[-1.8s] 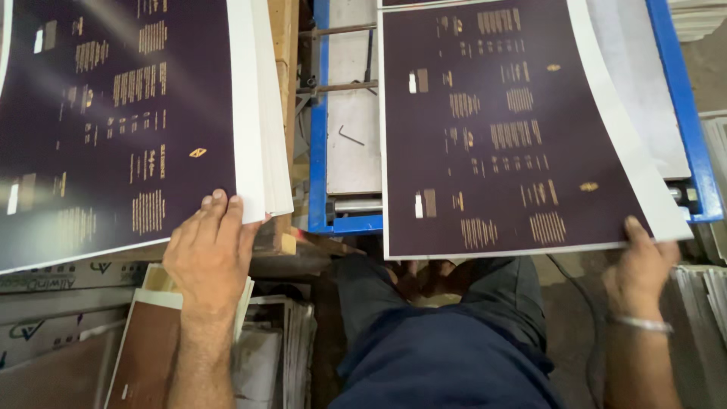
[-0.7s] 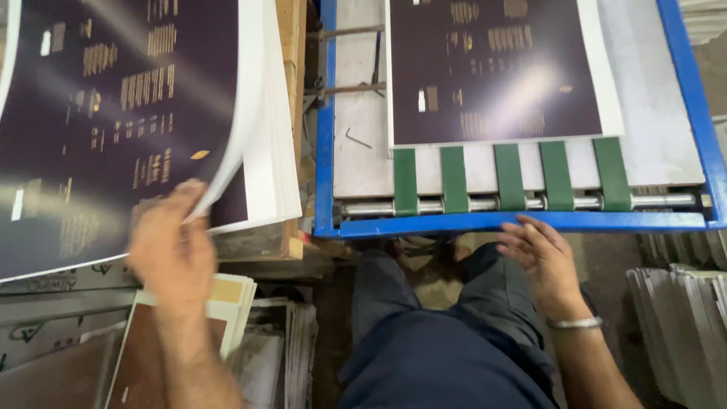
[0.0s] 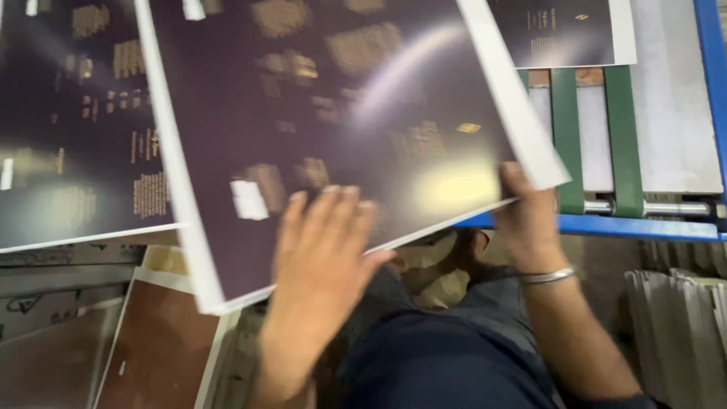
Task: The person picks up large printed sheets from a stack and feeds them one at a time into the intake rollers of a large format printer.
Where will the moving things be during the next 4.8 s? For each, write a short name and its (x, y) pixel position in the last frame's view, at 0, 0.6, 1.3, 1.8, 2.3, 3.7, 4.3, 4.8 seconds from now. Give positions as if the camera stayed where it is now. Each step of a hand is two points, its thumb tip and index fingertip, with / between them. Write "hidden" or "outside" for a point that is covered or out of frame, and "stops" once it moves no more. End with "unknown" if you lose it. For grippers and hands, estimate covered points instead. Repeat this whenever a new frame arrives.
purple printed sheet: (335, 102) (526, 105) (522, 74) (519, 32) (519, 32) (519, 32) hidden hidden
purple printed sheet: (80, 108) (80, 108) (80, 108) (126, 86) (260, 114) (537, 110) (546, 37) (546, 37)
purple printed sheet: hidden hidden hidden hidden (37, 106) (37, 106) (144, 67) (164, 68)
left hand: (388, 252)/(362, 205) (249, 196)/(238, 173) (261, 201)/(245, 177) (226, 209)/(217, 178) (437, 255)/(434, 211) (250, 202)/(234, 188) (206, 226)/(194, 192) (238, 212)/(234, 178)
right hand: (507, 173)/(511, 160) (651, 233)/(665, 220) (624, 177)/(624, 171) (567, 215)/(555, 209) (449, 220)/(436, 198) (655, 221)/(672, 207) (605, 214)/(594, 209) (499, 210)/(478, 194)

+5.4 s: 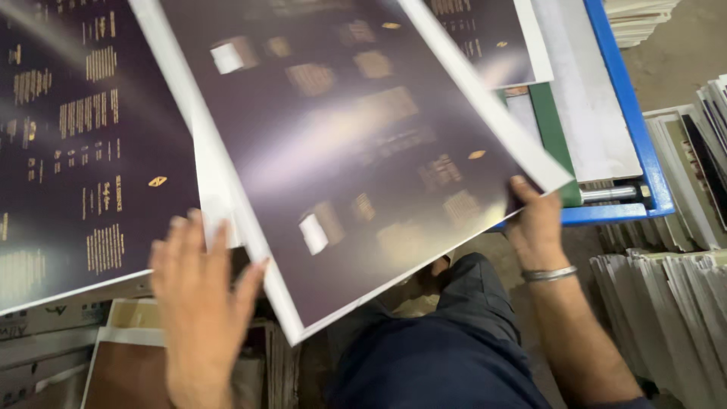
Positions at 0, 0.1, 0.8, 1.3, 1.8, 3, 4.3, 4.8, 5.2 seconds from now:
purple printed sheet: (352, 125) (405, 118) (459, 141) (444, 99) (412, 74) hidden hidden hidden hidden
purple printed sheet: (80, 131) (80, 131) (80, 131) (80, 131) (80, 131) (425, 99) (431, 83) (344, 71) (344, 71)
purple printed sheet: hidden hidden hidden hidden hidden (56, 162) (56, 162) (145, 172) (290, 151)
left hand: (268, 263)/(224, 221) (237, 250)/(189, 216) (202, 251)/(193, 243) (204, 256)/(190, 238) (199, 251)/(184, 226) (219, 254)/(201, 224) (203, 263)/(192, 239) (322, 254)/(307, 221) (329, 277)/(289, 231)
right hand: (515, 178)/(524, 160) (538, 174)/(553, 157) (592, 252)/(606, 235) (557, 184)/(560, 173) (531, 208)/(520, 206) (576, 175)/(589, 150) (560, 185)/(549, 187) (432, 230)/(408, 213) (477, 187)/(478, 165)

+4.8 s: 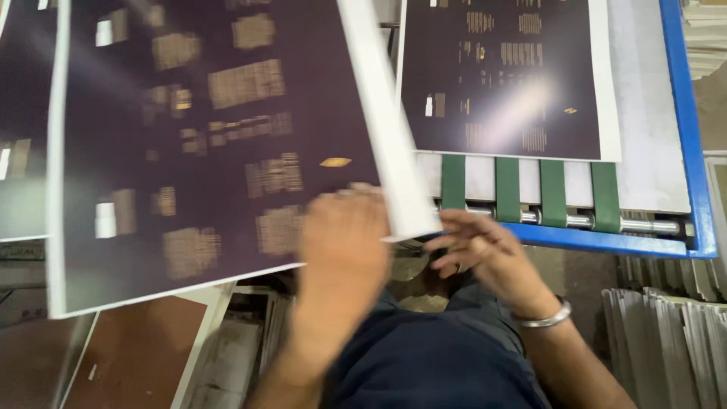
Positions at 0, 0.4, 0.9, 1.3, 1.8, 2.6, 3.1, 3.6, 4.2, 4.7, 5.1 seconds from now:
purple printed sheet: (222, 119) (355, 127) (531, 116) (513, 162) (509, 122) (498, 68) (498, 68) (498, 68) (498, 68) hidden hidden
purple printed sheet: (25, 114) (25, 114) (25, 114) (25, 114) (25, 114) (117, 110) (335, 118) (524, 113) (538, 135) (576, 89) (544, 51)
left hand: (373, 235)/(366, 200) (376, 260)/(345, 206) (270, 208)/(262, 186) (265, 203)/(245, 181) (258, 204)/(250, 192) (198, 206)/(195, 180) (399, 270)/(372, 209) (266, 209)/(251, 182) (245, 203)/(246, 186) (250, 201)/(241, 188) (254, 219)/(226, 183)
right hand: (481, 234)/(456, 212) (530, 200)/(534, 179) (652, 221)/(668, 204) (640, 288)/(652, 276) (635, 227)/(649, 210) (524, 218)/(508, 206) (516, 196)/(522, 172) (642, 224)/(659, 206) (628, 283)/(646, 270) (611, 216)/(607, 209) (588, 236)/(573, 229)

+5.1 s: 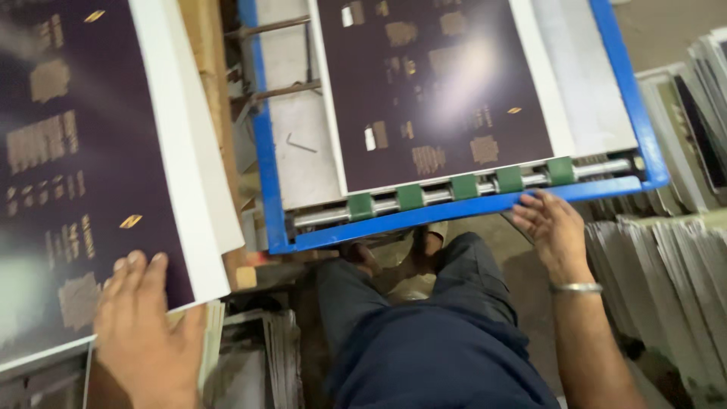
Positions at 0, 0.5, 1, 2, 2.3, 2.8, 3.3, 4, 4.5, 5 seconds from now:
purple printed sheet: (62, 159) (82, 196) (300, 150) (453, 141) (445, 114) (268, 309) (268, 309) (268, 309) (268, 309) hidden
purple printed sheet: hidden hidden outside outside outside (15, 197) (278, 153) (453, 116) (463, 161) (436, 101)
purple printed sheet: hidden hidden hidden hidden hidden (20, 176) (20, 176) (20, 176) (41, 169) (28, 176)
left hand: (201, 285)/(158, 260) (230, 271)/(202, 251) (321, 306)/(278, 259) (192, 244)/(182, 227) (203, 253)/(184, 224) (175, 228)/(166, 199) (325, 278)/(283, 232) (209, 267)/(183, 240) (182, 260)/(171, 246) (179, 264)/(169, 251)
right hand: (550, 195)/(535, 192) (445, 215)/(423, 203) (503, 163)/(505, 141) (597, 199)/(612, 179) (572, 153)/(575, 140) (494, 182)/(479, 178) (492, 146)/(493, 121) (586, 189)/(599, 171) (601, 243)/(616, 226) (563, 164)/(563, 157)

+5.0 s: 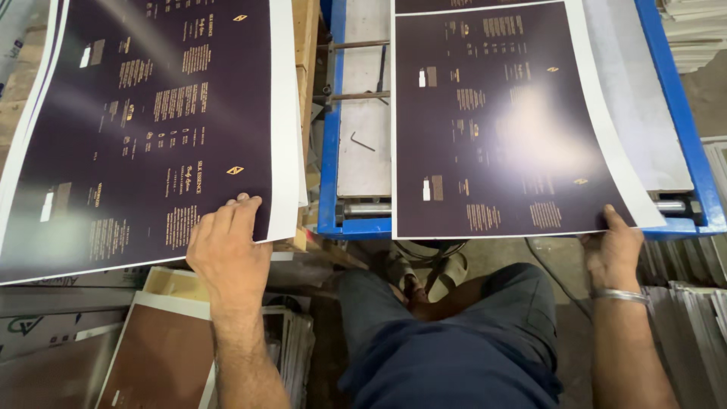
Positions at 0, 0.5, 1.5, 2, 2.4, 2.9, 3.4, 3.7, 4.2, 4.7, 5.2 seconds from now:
purple printed sheet: (500, 116) (484, 14) (484, 14) (484, 14) (484, 14) hidden hidden hidden hidden hidden hidden
purple printed sheet: (153, 119) (150, 127) (497, 111) (501, 161) (513, 144) (491, 101) (465, 56) stops
purple printed sheet: hidden (144, 116) (144, 116) (144, 116) (159, 110) (151, 122) (126, 117) (245, 136) (454, 114) (512, 138) (504, 140)
left hand: (257, 211)/(254, 198) (233, 231)/(235, 198) (268, 208)/(260, 187) (269, 213)/(255, 184) (262, 205)/(259, 193) (265, 222)/(257, 195) (186, 203)/(181, 176) (390, 242)/(384, 201) (295, 221)/(271, 188) (258, 215)/(247, 183) (251, 209)/(252, 191)
right hand: (607, 201)/(608, 196) (566, 221)/(552, 215) (629, 192)/(646, 172) (638, 272)/(648, 262) (645, 256)/(659, 242) (619, 202)/(604, 201) (545, 213)/(529, 206) (432, 242)/(413, 214) (601, 183)/(616, 163) (638, 238)/(653, 223) (634, 240)/(650, 224)

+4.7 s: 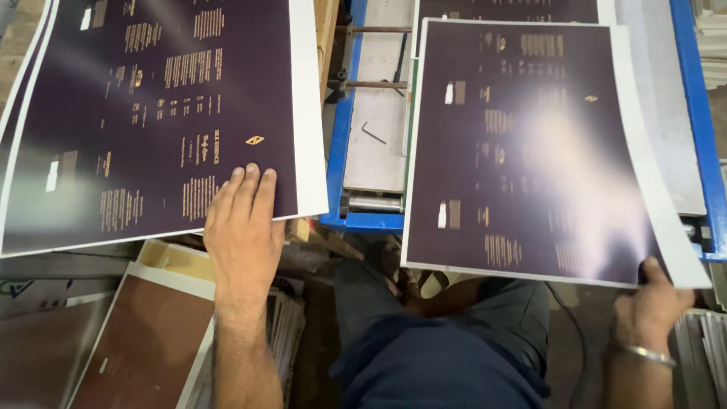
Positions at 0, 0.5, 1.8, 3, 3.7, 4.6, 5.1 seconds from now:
purple printed sheet: (534, 148) (528, 150) (530, 62) (530, 62) hidden hidden hidden
purple printed sheet: (170, 93) (180, 98) (348, 114) (525, 176) (521, 106) (601, 72) (601, 72)
purple printed sheet: hidden hidden (131, 100) (131, 100) (131, 100) (299, 121) (492, 112)
left hand: (275, 206)/(267, 172) (267, 199)/(272, 181) (398, 244)/(372, 188) (270, 206)/(264, 183) (277, 224)/(272, 191) (435, 262)/(433, 221) (288, 209)/(271, 178)
right hand: (649, 261)/(665, 247) (646, 263)/(663, 249) (521, 188)/(523, 171) (649, 300)/(665, 284) (616, 220)/(610, 215) (460, 227)/(439, 206) (616, 205)/(637, 187)

